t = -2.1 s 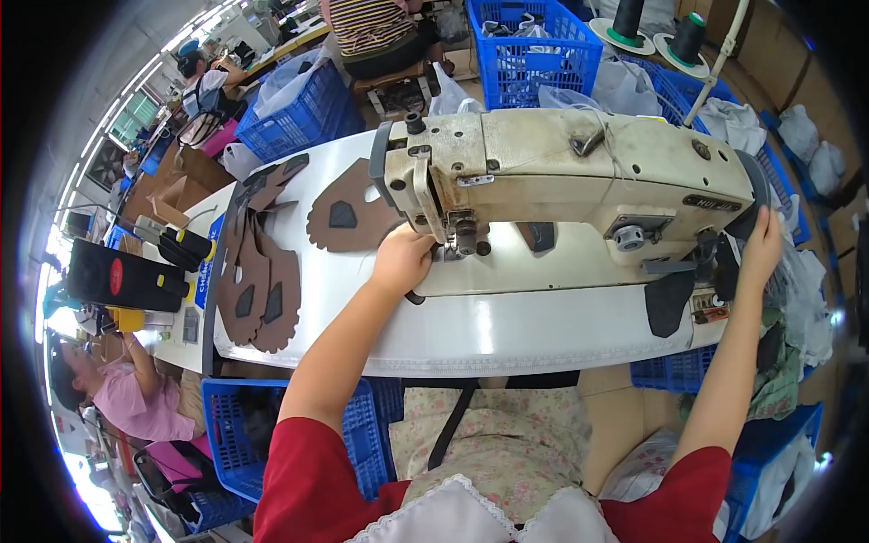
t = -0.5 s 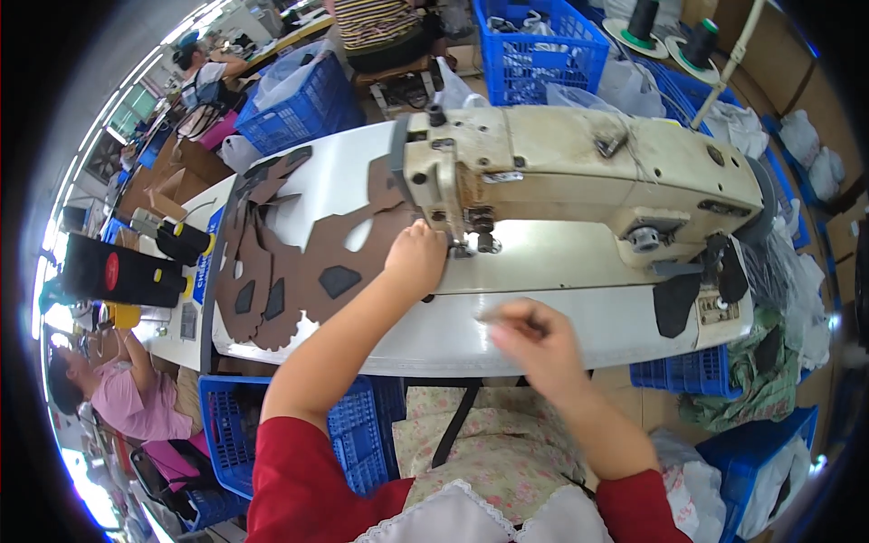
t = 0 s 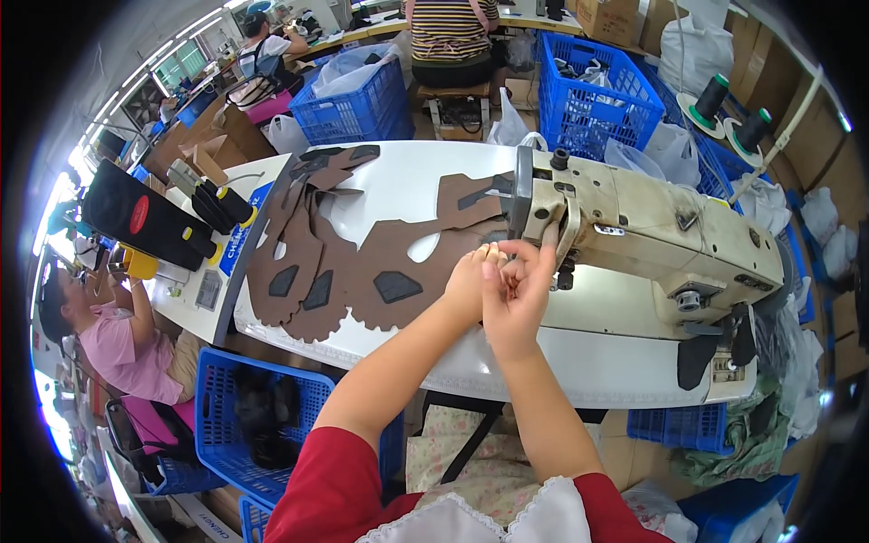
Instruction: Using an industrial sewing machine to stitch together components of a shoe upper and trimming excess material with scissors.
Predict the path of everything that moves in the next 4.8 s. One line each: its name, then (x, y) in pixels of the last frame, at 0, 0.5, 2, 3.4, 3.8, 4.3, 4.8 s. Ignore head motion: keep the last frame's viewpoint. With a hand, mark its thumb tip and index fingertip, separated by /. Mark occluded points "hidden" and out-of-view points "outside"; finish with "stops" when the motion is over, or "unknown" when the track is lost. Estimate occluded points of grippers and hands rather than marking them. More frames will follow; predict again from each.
orange-handled scissors: (511, 284) (527, 326) (521, 282) (485, 276) (486, 313) (727, 372) (726, 376)
brown shoe upper with black patches: (424, 251) (424, 251) (404, 239) (403, 231) (414, 230) (393, 234) (379, 241)
left hand: (512, 287)/(506, 266) (497, 278)/(501, 254) (462, 253)/(462, 229) (446, 255)/(454, 227) (447, 260)/(458, 238) (430, 255)/(443, 232) (425, 254)/(436, 234)
right hand: (482, 269)/(530, 230) (516, 302)/(519, 278) (495, 271)/(541, 230) (494, 253)/(482, 256) (492, 287)/(482, 295) (727, 373)/(731, 360) (743, 354)/(750, 344)

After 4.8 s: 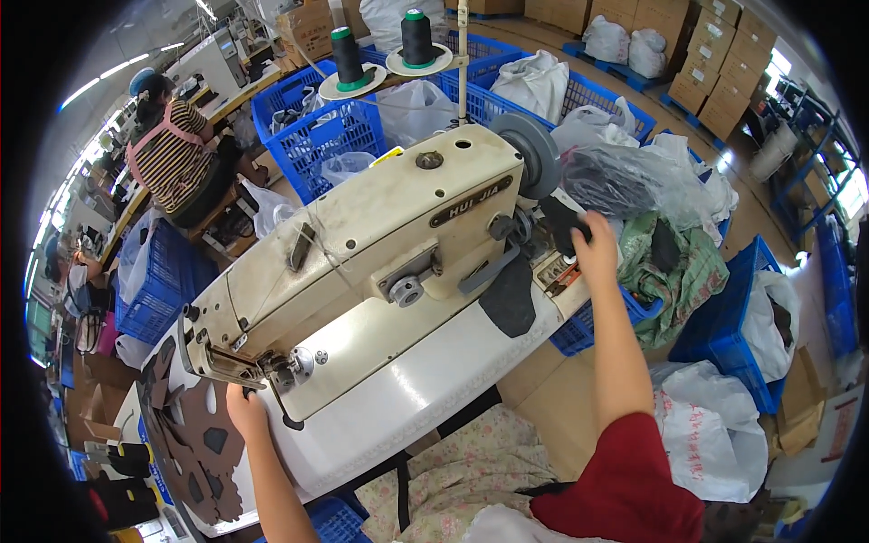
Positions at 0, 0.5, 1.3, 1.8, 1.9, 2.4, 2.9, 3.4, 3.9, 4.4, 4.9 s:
brown shoe upper with black patches: (215, 414) (212, 418) (106, 334) (144, 507) (172, 518) (379, 487) (398, 463) (381, 441) (376, 450) stops
black fabric patch: (565, 224) (561, 213) (411, 397) outside outside (394, 430) (424, 411) (347, 387) (335, 379) (332, 387) (328, 381)
left hand: (249, 396)/(244, 375) (247, 398)/(243, 377) (146, 385)/(140, 371) (287, 513)/(254, 499) (347, 519)/(311, 516) (362, 518)/(358, 497) (340, 432)/(314, 409) (328, 400)/(303, 379) stops
right hand: (581, 233)/(581, 218) (557, 227)/(576, 206) (411, 423)/(405, 366) outside outside (382, 420)/(388, 417) (415, 407)/(425, 404) (349, 378)/(360, 370) (348, 407)/(337, 386) stops

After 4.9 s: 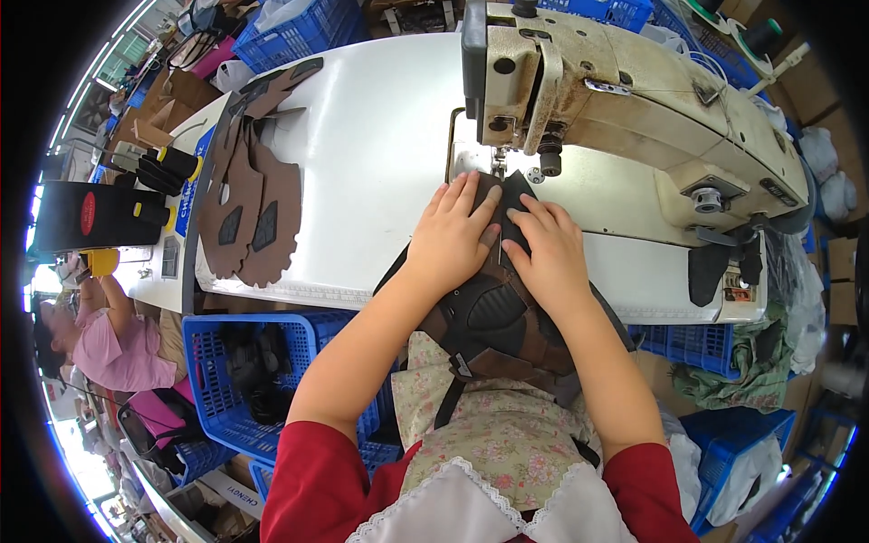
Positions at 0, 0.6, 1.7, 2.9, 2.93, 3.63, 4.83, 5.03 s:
brown shoe upper with black patches: (502, 305) (502, 291) (503, 280) stops
black fabric patch: (517, 204) (515, 190) (516, 181) (516, 191) (515, 191) (518, 191) stops
left hand: (493, 225)/(495, 188) (491, 214)/(480, 173) (491, 204)/(481, 164) (485, 204)/(477, 165) (486, 204)/(477, 165) (482, 218)/(476, 176) (474, 213)/(469, 173) (475, 208)/(469, 169)
right hand: (510, 246)/(516, 216) (509, 235)/(512, 206) (510, 223)/(514, 195) (506, 224)/(512, 203) (507, 228)/(512, 206) (509, 232)/(515, 207) (514, 245)/(514, 214) (515, 240)/(514, 210)

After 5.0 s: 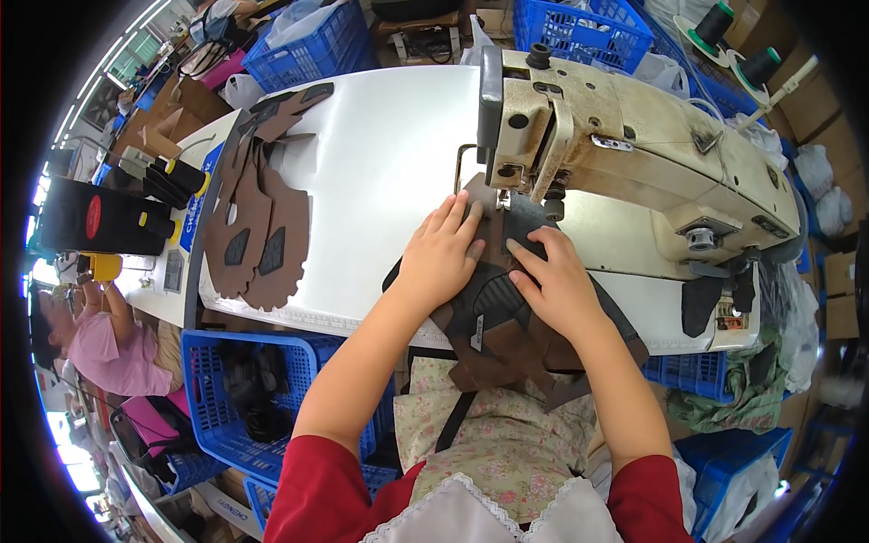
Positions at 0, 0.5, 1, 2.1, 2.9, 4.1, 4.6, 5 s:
brown shoe upper with black patches: (509, 312) (512, 307) (513, 304) (515, 298) (517, 285) (484, 275) (468, 281) (441, 268)
black fabric patch: (525, 224) (527, 218) (533, 217) (530, 208) (535, 205) (537, 214) (559, 204) (555, 198)
left hand: (479, 243)/(475, 205) (481, 229)/(477, 192) (481, 222)/(476, 190) (484, 208)/(477, 182) (484, 197)/(480, 169) (426, 198)/(420, 167) (467, 219)/(457, 186) (513, 290)/(507, 232)
right hand: (517, 276)/(517, 247) (521, 264)/(517, 240) (513, 264)/(511, 236) (512, 262)/(510, 233) (512, 242)/(510, 220) (527, 248)/(531, 228) (522, 240)/(524, 223) (522, 225)/(527, 212)

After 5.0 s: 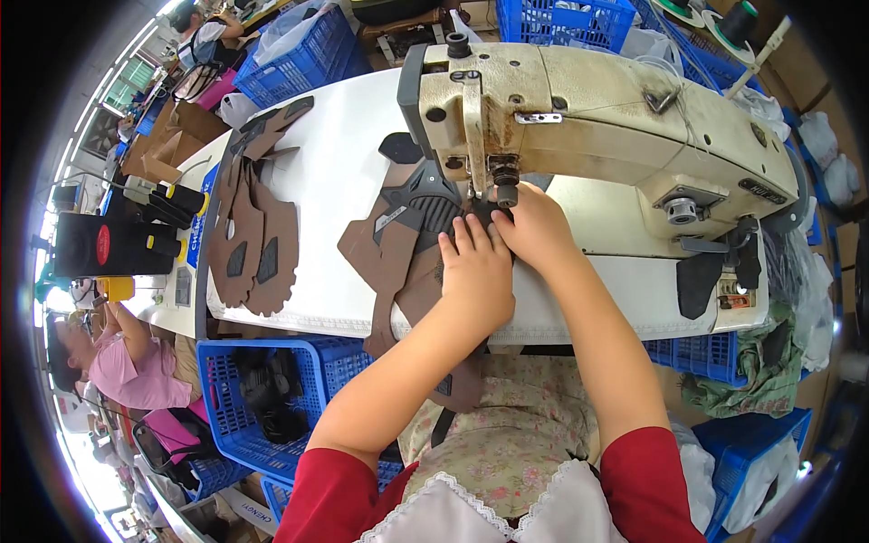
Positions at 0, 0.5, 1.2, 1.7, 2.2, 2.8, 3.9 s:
brown shoe upper with black patches: (424, 265) (424, 250) (421, 246) (429, 251) stops
black fabric patch: (532, 185) (530, 188) (530, 189) (517, 195) (501, 207) (506, 199) hidden
left hand: (498, 281)/(487, 224) (491, 275)/(502, 251) (481, 280)/(495, 264) (505, 284)/(511, 266) (511, 281)/(513, 264) (516, 276)/(513, 266) (506, 258)/(501, 257)
right hand: (500, 215)/(504, 202) (500, 222)/(502, 203) (500, 221)/(503, 203) (508, 219)/(507, 197) (508, 217)/(513, 202) (510, 208)/(520, 204) (516, 204)/(523, 202)

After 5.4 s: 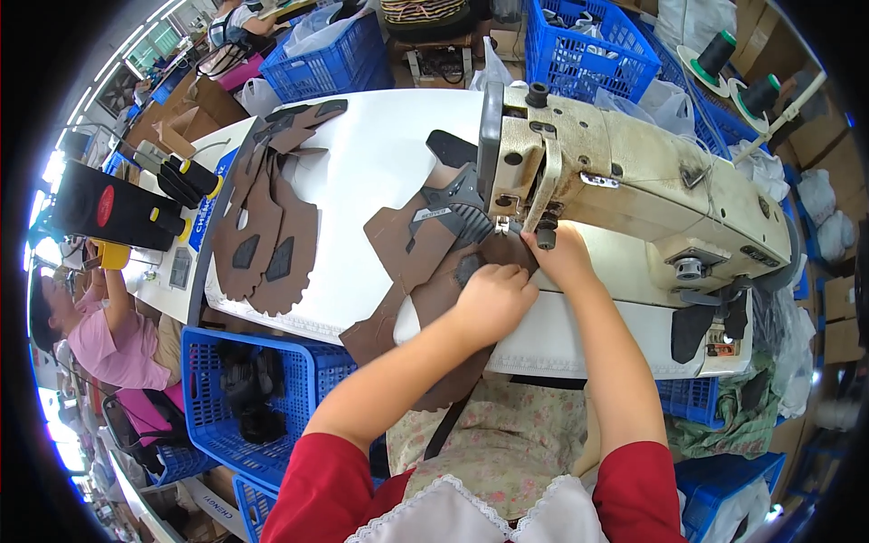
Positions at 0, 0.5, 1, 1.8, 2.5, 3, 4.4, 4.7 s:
brown shoe upper with black patches: (437, 271) (426, 250) (397, 215) (392, 225) (390, 225) (391, 224) (393, 209) (393, 201)
black fabric patch: hidden (565, 235) (548, 249) (554, 245) (550, 245) stops
left hand: (517, 304)/(524, 288) (375, 335)/(394, 293) (431, 273)/(462, 231) (465, 276)/(494, 253) (467, 275)/(493, 250) (471, 269)/(491, 251) (463, 264)/(483, 254) (468, 256)/(486, 244)
right hand: (525, 236)/(535, 237) (524, 251)/(535, 248) (502, 285)/(517, 251) (528, 280)/(518, 260) (535, 274)/(522, 259) (536, 275)/(523, 258) stops

